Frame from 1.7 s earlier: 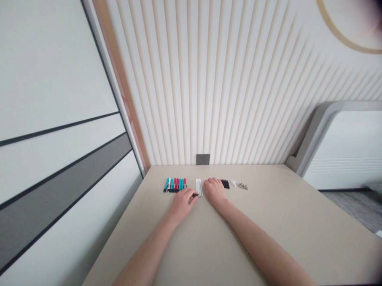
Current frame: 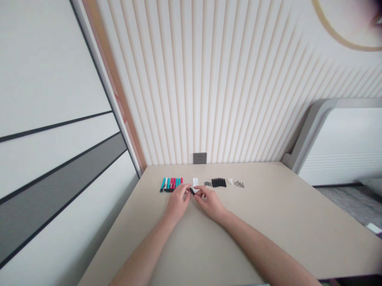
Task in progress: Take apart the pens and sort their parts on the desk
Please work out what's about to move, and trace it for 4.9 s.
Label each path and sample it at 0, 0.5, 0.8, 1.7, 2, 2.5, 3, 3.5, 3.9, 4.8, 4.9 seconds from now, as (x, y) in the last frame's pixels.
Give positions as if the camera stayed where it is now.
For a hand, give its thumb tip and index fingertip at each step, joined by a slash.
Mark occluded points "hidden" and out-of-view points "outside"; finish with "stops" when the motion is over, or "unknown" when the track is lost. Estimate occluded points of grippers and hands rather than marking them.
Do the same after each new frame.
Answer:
black pen grip: (192, 191) (227, 183) stops
left hand: (189, 193)/(192, 186) (196, 197)/(200, 191) (199, 198)/(203, 194) (198, 198)/(202, 194) (195, 201)/(200, 196) (194, 201)/(200, 199) (195, 202)/(199, 201) (194, 202)/(199, 201) (194, 202)/(199, 201) (176, 193)/(177, 188) (177, 193)/(177, 187)
right hand: (196, 197)/(193, 190) (228, 186)/(226, 183) (231, 185)/(230, 184) (228, 187)/(225, 186) (218, 199)/(212, 199) (216, 201)/(216, 208) stops

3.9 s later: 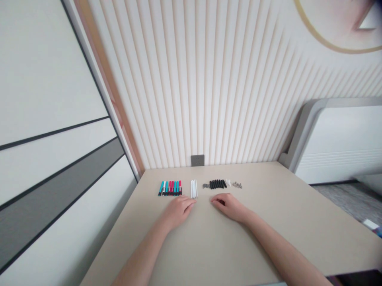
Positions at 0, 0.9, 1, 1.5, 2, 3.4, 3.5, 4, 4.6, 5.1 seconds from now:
red pen barrel: (180, 187) (180, 187) (180, 187) (184, 191) (185, 196) (197, 200) stops
left hand: (193, 204)/(198, 204) (174, 196)/(175, 191) (175, 196)/(176, 190) (184, 195)/(183, 199) (186, 199)/(184, 200) (194, 203)/(196, 201) stops
right hand: (214, 202)/(214, 209) (215, 202)/(214, 208) (215, 202)/(214, 208) (215, 202)/(213, 207) (214, 202)/(212, 206) (208, 203)/(206, 205) (208, 200)/(206, 202) (207, 190)/(204, 190) (231, 183)/(230, 184) (226, 184)/(224, 184)

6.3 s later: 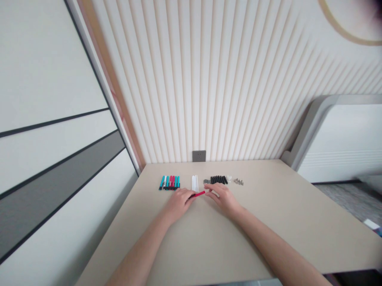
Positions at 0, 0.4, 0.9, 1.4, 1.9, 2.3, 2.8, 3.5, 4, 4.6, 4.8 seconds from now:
red pen barrel: (198, 195) (196, 193) (197, 194) (197, 194) (197, 194) (197, 194) (190, 188) stops
left hand: (195, 198)/(197, 196) (194, 196)/(196, 195) (195, 197)/(196, 197) (195, 197)/(197, 197) (195, 198)/(197, 197) (195, 197)/(196, 197) (188, 191)/(190, 191) stops
right hand: (209, 193)/(205, 187) (230, 182)/(226, 181) (231, 182)/(226, 181) (231, 182)/(227, 181) (232, 183)/(228, 183) (233, 179)/(228, 178) (232, 180)/(229, 180) (232, 180)/(227, 180) (232, 181)/(229, 181) (203, 195)/(198, 193) (203, 196)/(198, 192)

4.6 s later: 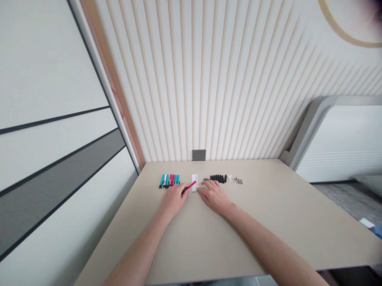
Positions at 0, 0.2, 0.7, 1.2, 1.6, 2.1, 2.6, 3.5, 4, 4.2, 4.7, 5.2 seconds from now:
white ink refill: (198, 183) (198, 183) (203, 183) (204, 186) (206, 186) (206, 186) (205, 189) (199, 177) (200, 181) (201, 184) (201, 186) (202, 187)
right hand: (203, 193)/(198, 191) (203, 194)/(198, 191) (205, 194)/(207, 196) (214, 188)/(213, 192) (217, 185)/(216, 187) (218, 184)/(216, 187) (210, 190)/(207, 188) (211, 185)/(208, 182) (210, 190)/(208, 189) (211, 191)/(210, 192) (213, 187)/(211, 189) (214, 185)/(212, 187)

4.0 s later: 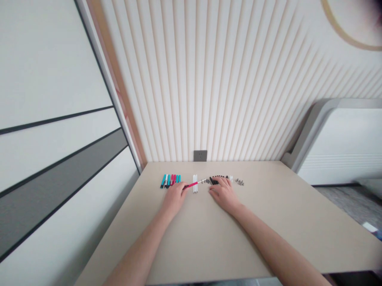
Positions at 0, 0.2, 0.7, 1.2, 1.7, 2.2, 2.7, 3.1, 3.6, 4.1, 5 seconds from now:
white ink refill: (202, 181) (203, 184) (203, 186) (204, 187) (204, 188) (204, 189) (205, 189) (203, 186) (200, 184) (200, 182) hidden
black pen grip: hidden hidden hidden hidden hidden hidden hidden hidden hidden (223, 178) (208, 187)
right hand: (212, 191)/(210, 190) (212, 192)/(211, 192) (214, 188)/(213, 190) (215, 186)/(213, 188) (215, 186)/(214, 188) (213, 187)/(212, 189) (212, 190)/(211, 191) (214, 184)/(210, 185) (214, 184)/(212, 184) (222, 180)/(219, 179) (214, 187)/(210, 186)

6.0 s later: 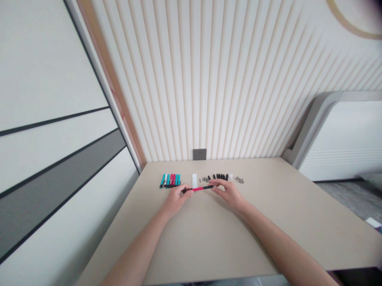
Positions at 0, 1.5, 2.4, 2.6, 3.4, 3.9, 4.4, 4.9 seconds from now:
silver pen tip: hidden hidden hidden hidden hidden (242, 179) (241, 179) (218, 183)
left hand: (192, 191)/(192, 194) (193, 191)/(193, 189) (193, 191)/(193, 191) (192, 190)/(192, 190) (193, 191)/(193, 191) (192, 190)/(192, 190) (191, 189)/(192, 189) (189, 187)/(189, 187)
right hand: (212, 189)/(209, 183) (211, 189)/(209, 188) (213, 187)/(214, 196) (212, 191)/(210, 188) (213, 187)/(215, 197) (244, 178)/(244, 180) (242, 179)/(242, 181) (220, 184)/(219, 183)

